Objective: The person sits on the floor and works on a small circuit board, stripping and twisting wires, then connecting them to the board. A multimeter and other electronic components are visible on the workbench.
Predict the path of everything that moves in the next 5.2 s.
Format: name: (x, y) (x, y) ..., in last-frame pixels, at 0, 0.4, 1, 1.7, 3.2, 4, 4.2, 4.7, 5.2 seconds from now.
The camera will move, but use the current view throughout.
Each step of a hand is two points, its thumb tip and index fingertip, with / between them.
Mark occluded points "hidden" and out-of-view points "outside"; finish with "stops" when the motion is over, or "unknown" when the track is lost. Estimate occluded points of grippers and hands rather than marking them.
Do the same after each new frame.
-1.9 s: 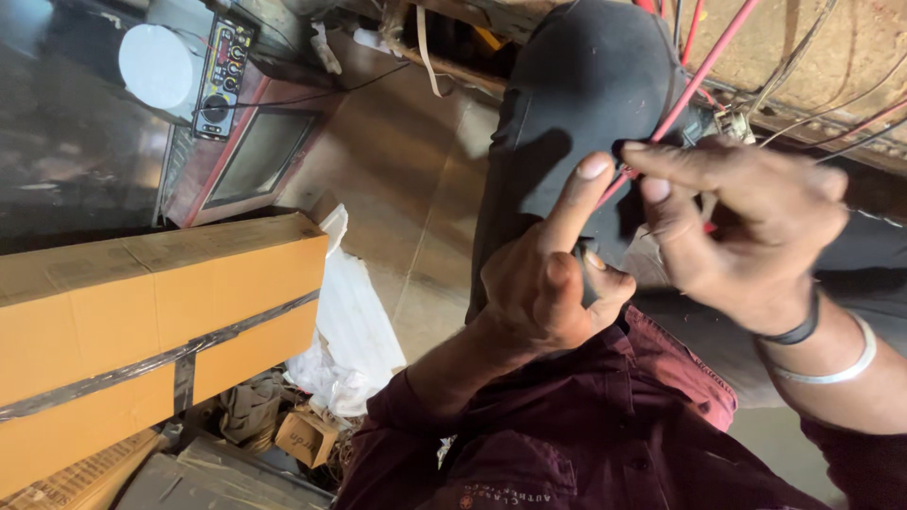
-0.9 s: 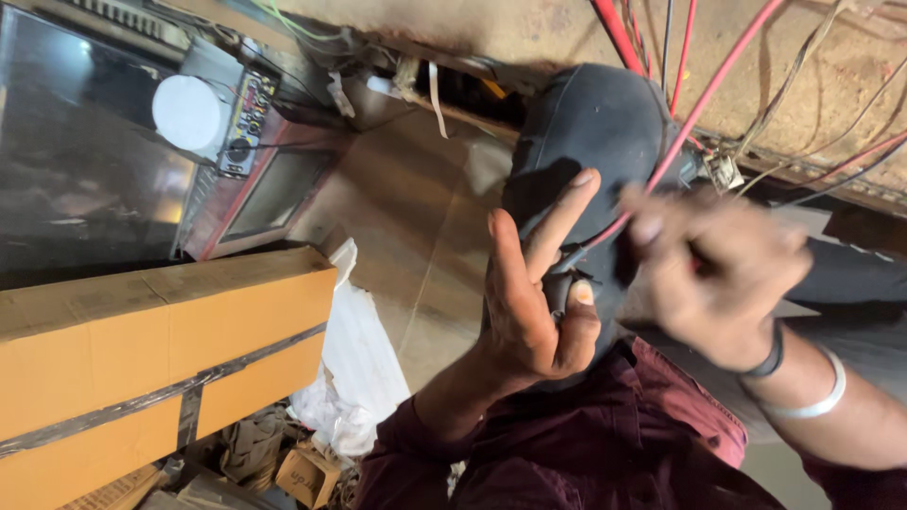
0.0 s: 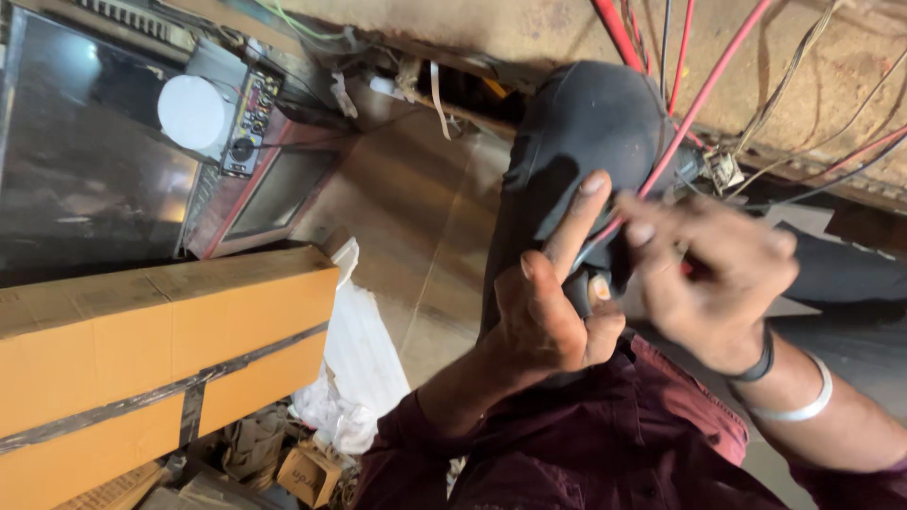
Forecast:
thick red cable with grey suction cap: (686, 125) (679, 139) (671, 133) (697, 140) (751, 179) (736, 136) (729, 138) (715, 131) (728, 156)
small red-handled blade tool: (687, 266) (684, 266) (678, 266) (669, 199) (683, 301) (712, 278) (698, 283) (701, 273) (694, 294)
left hand: (598, 269)/(535, 246) (573, 268)/(478, 171) (567, 262)/(474, 150) (610, 282)/(564, 245) (599, 284)/(626, 239) (591, 267)/(618, 236) (589, 262)/(609, 239) (591, 265)/(614, 235) (602, 276)/(611, 241)
right hand: (635, 227)/(623, 210) (629, 231)/(618, 211) (637, 226)/(621, 199) (665, 206)/(665, 177) (671, 238)/(673, 232) (664, 232)/(657, 222) (649, 235)/(650, 236) (655, 227)/(651, 215) (644, 245)/(646, 232)

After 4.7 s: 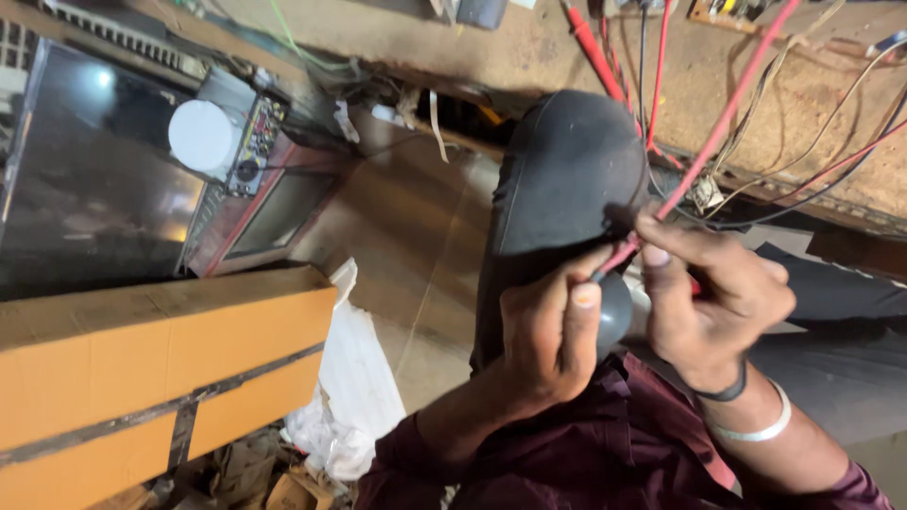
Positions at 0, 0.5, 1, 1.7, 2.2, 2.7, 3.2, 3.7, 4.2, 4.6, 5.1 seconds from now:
thick red cable with grey suction cap: (704, 153) (717, 177) (723, 186) (716, 191) (722, 193) (720, 200) (719, 205) (732, 187) (699, 156) (681, 154) (695, 158)
small red-handled blade tool: (694, 286) (687, 306) (682, 313) (673, 311) (662, 315) (716, 265) hidden hidden hidden hidden hidden
left hand: (589, 279)/(611, 249) (600, 289)/(608, 255) (599, 291)/(612, 256) (600, 289)/(612, 254) (605, 282)/(616, 262) (652, 311)/(625, 251) (664, 306)/(605, 218) (642, 320)/(609, 216) (692, 308)/(708, 314) (682, 324)/(656, 324) (684, 305)/(676, 285)
right hand: (650, 242)/(646, 231) (640, 259)/(641, 247) (629, 272)/(626, 259) (633, 263)/(634, 248) (630, 271)/(627, 260) (725, 268)/(721, 256) (622, 306)/(636, 291) (621, 301)/(619, 284) (732, 253)/(728, 246) (679, 288)/(673, 275) (683, 293)/(676, 289)

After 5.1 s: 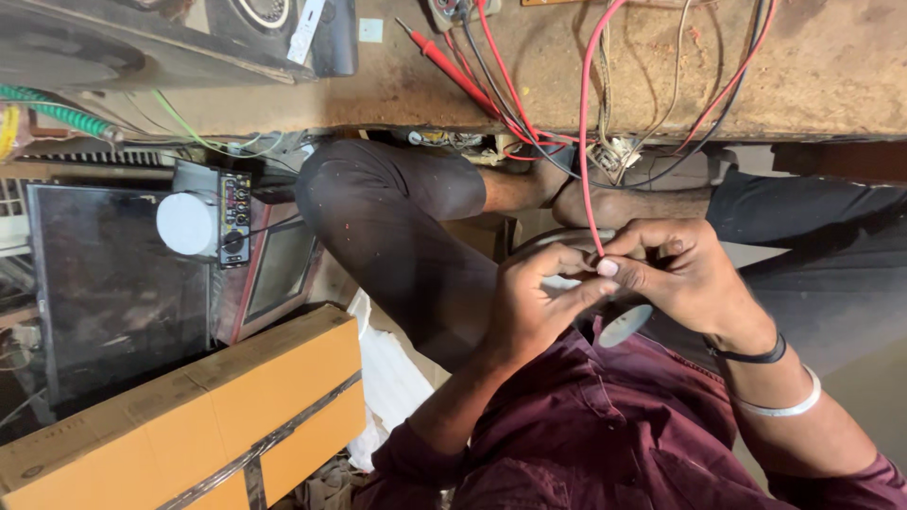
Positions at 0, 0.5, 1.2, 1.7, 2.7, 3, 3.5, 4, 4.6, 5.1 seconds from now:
thick red cable with grey suction cap: (582, 142) (586, 137) (578, 144) (610, 162) (587, 145) (574, 159) (581, 164) (617, 194) (569, 123) (651, 132)
left hand: (609, 286)/(599, 268) (620, 216)/(624, 211) (585, 117)/(623, 108) (613, 203)/(651, 212) (592, 119)/(583, 116) (560, 105)/(561, 120) (614, 178)/(642, 166) (608, 260)/(626, 266) (524, 125)/(575, 73) (626, 155)/(633, 140)
right hand: (611, 272)/(605, 269) (622, 247)/(622, 246) (618, 268)/(617, 273) (613, 275)/(604, 273) (588, 253)/(597, 243) (585, 260)/(593, 256) (579, 277)/(574, 272) (628, 270)/(584, 223) (799, 184)/(737, 160) (869, 112)/(771, 56)

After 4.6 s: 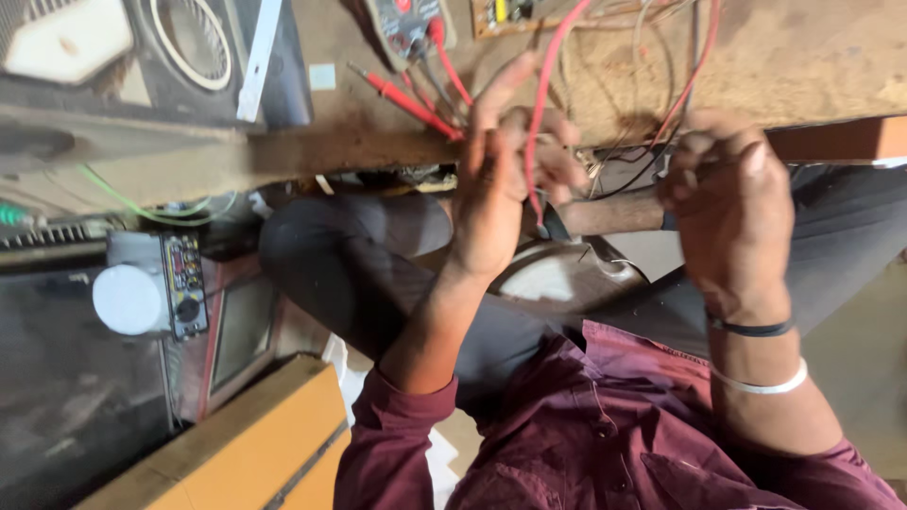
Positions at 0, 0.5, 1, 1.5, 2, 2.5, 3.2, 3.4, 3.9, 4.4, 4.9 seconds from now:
thick red cable with grey suction cap: (534, 130) (611, 128) (595, 129) (589, 127) (595, 122) (560, 139) (529, 123) (520, 128) (566, 172) (605, 182) (617, 235)
small red-handled blade tool: hidden hidden (601, 165) outside outside (588, 82) (619, 157) hidden hidden hidden hidden
left hand: (491, 139)/(531, 82) (592, 153)/(596, 138) (586, 160)/(598, 151) (577, 159)/(589, 98) (559, 177)/(587, 109) (545, 157)/(556, 110) (519, 130)/(534, 118) (508, 125)/(535, 112) (567, 156)/(582, 150) (613, 154)/(597, 143) (641, 216)/(653, 178)
right hand: (760, 157)/(697, 143) (813, 81)/(711, 43) (604, 162)/(627, 165) outside outside/(658, 3) (618, 61)/(611, 68) (616, 168)/(615, 145) (564, 249)/(557, 244) (580, 360)/(573, 358) (588, 315)/(582, 319) (535, 310)/(539, 301)

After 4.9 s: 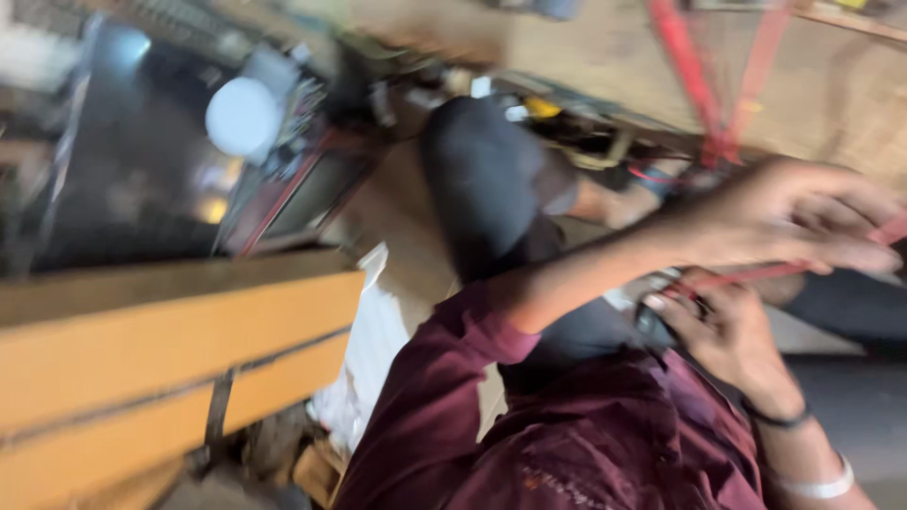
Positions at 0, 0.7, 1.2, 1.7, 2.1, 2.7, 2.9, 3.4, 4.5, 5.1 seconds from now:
thick red cable with grey suction cap: (808, 265) (836, 178) (824, 183) (836, 189) (840, 174) (826, 171) (810, 139) (839, 120) (834, 123) (850, 121)
left hand: (869, 254)/(898, 221) (813, 205)/(878, 161) (789, 200)/(875, 158) (786, 202)/(879, 170) (771, 207)/(877, 159) (773, 198)/(870, 158) (809, 160)/(842, 96) (810, 132)/(828, 116) (807, 142)/(842, 109) (803, 140)/(834, 113)
right hand: (653, 304)/(660, 298) (858, 249)/(825, 232) outside outside outside outside outside outside outside (905, 116)/(904, 124)

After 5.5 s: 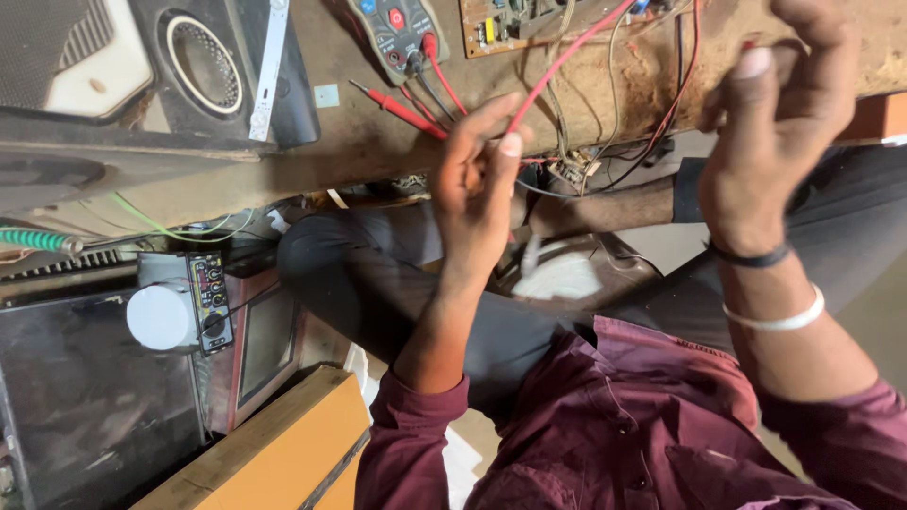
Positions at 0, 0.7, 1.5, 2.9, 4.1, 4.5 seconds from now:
thick red cable with grey suction cap: (512, 127) (488, 131) (492, 151) (492, 151) (579, 31) outside
small red-handled blade tool: (748, 47) (708, 153) (669, 256) (765, 19) (691, 49) (695, 57)
small socket board with wires: (574, 171) (586, 198) (612, 244) (555, 161) (556, 174) (556, 174)
left hand: (522, 144)/(524, 111) (490, 142)/(486, 117) (622, 235)/(625, 187) (585, 146)/(571, 117) outside outside
right hand: (744, 60)/(761, 32) (642, 186)/(622, 173) (685, 247)/(698, 235) (772, 21)/(776, 13) (706, 58)/(706, 57) (708, 61)/(712, 55)

